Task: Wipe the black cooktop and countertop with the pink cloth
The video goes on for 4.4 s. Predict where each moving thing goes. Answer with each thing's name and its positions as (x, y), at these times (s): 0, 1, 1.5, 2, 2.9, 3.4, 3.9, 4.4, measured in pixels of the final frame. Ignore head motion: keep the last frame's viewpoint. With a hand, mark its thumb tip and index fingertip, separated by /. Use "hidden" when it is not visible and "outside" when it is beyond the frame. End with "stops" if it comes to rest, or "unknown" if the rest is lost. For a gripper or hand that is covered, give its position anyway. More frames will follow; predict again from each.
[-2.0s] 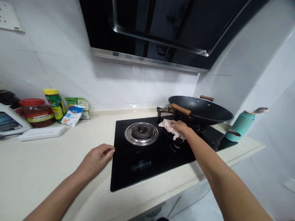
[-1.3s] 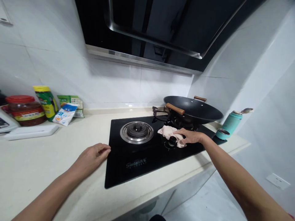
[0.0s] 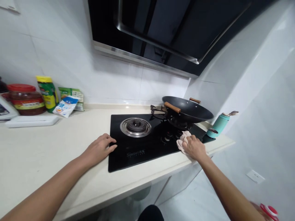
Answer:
pink cloth: (185, 143) (163, 128) (145, 145) (158, 181) (171, 161) (91, 192) (124, 161) (149, 155)
left hand: (116, 145)/(116, 144) (116, 147)/(116, 145) (115, 146)/(116, 146) (113, 159)/(113, 151) (61, 184)/(64, 176) (36, 187)/(55, 175) (21, 188)/(46, 177) (116, 168)/(117, 154)
right hand: (184, 143)/(185, 142) (163, 127)/(162, 122) (139, 151)/(142, 145) (155, 184)/(162, 181) (161, 156)/(165, 151) (63, 198)/(76, 182) (125, 144)/(125, 145) (164, 142)/(162, 140)

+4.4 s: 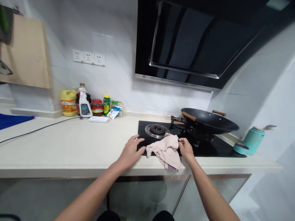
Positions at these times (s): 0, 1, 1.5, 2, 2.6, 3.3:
pink cloth: (166, 151) (137, 144) (105, 147) (145, 167) (151, 166) (34, 164)
left hand: (143, 147)/(144, 140) (147, 143)/(144, 135) (117, 143)/(115, 139) (161, 177)/(160, 165) (166, 177)/(161, 161) (54, 150)/(43, 147)
right hand: (179, 142)/(178, 141) (187, 151)/(187, 150) (185, 151)/(185, 151) (184, 152)/(184, 153) (185, 152)/(186, 154) (185, 154)/(185, 155)

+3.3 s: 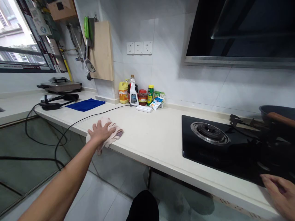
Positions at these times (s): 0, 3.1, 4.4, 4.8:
pink cloth: (106, 134) (174, 120) hidden (117, 139)
left hand: (115, 127)/(110, 123) (181, 119)/(179, 115) unknown
right hand: (263, 178)/(260, 179) (263, 185)/(265, 182) (265, 185)/(262, 180) (266, 184)/(261, 179)

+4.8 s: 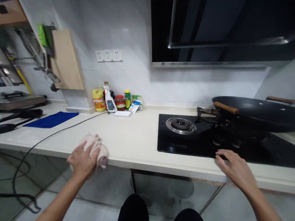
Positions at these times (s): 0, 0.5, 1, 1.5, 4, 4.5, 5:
pink cloth: (92, 151) (169, 164) (180, 165) (156, 159) (178, 115) (160, 119) (174, 143)
left hand: (97, 148)/(95, 144) (184, 180)/(186, 162) (167, 164)/(172, 157) (139, 141)/(138, 139) unknown
right hand: (218, 157)/(216, 155) (229, 166)/(224, 161) (179, 179)/(183, 157) (154, 173)/(154, 154) (177, 115)/(176, 114) (159, 122)/(155, 120) (179, 152)/(169, 143)

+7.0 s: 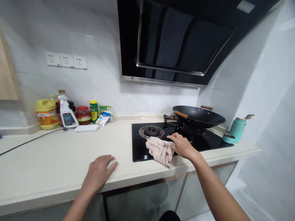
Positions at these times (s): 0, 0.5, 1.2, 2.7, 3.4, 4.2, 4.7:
pink cloth: (161, 150) (162, 148) (166, 132) hidden (154, 139) (163, 132) (149, 126)
right hand: (169, 145)/(164, 138) (156, 146)/(152, 144) (161, 129)/(162, 126) unknown

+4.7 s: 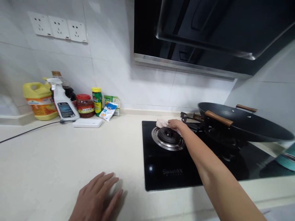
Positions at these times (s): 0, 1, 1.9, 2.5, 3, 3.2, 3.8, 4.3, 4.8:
pink cloth: (164, 125) (154, 139) (196, 175) (145, 205) (233, 193) (259, 195) outside (266, 178) (251, 174)
left hand: (119, 195)/(118, 180) (117, 189)/(116, 179) (119, 188)/(117, 178) (118, 185)/(116, 175) (118, 185)/(116, 175) (118, 184)/(116, 174) (118, 182)/(116, 173) (118, 183)/(116, 175) (119, 186)/(116, 176)
right hand: (167, 127)/(168, 125) (146, 143)/(153, 144) (190, 180)/(189, 171) (140, 213)/(142, 193) (227, 183)/(219, 170) (251, 182)/(246, 175) outside (273, 179)/(277, 174) (247, 178)/(247, 162)

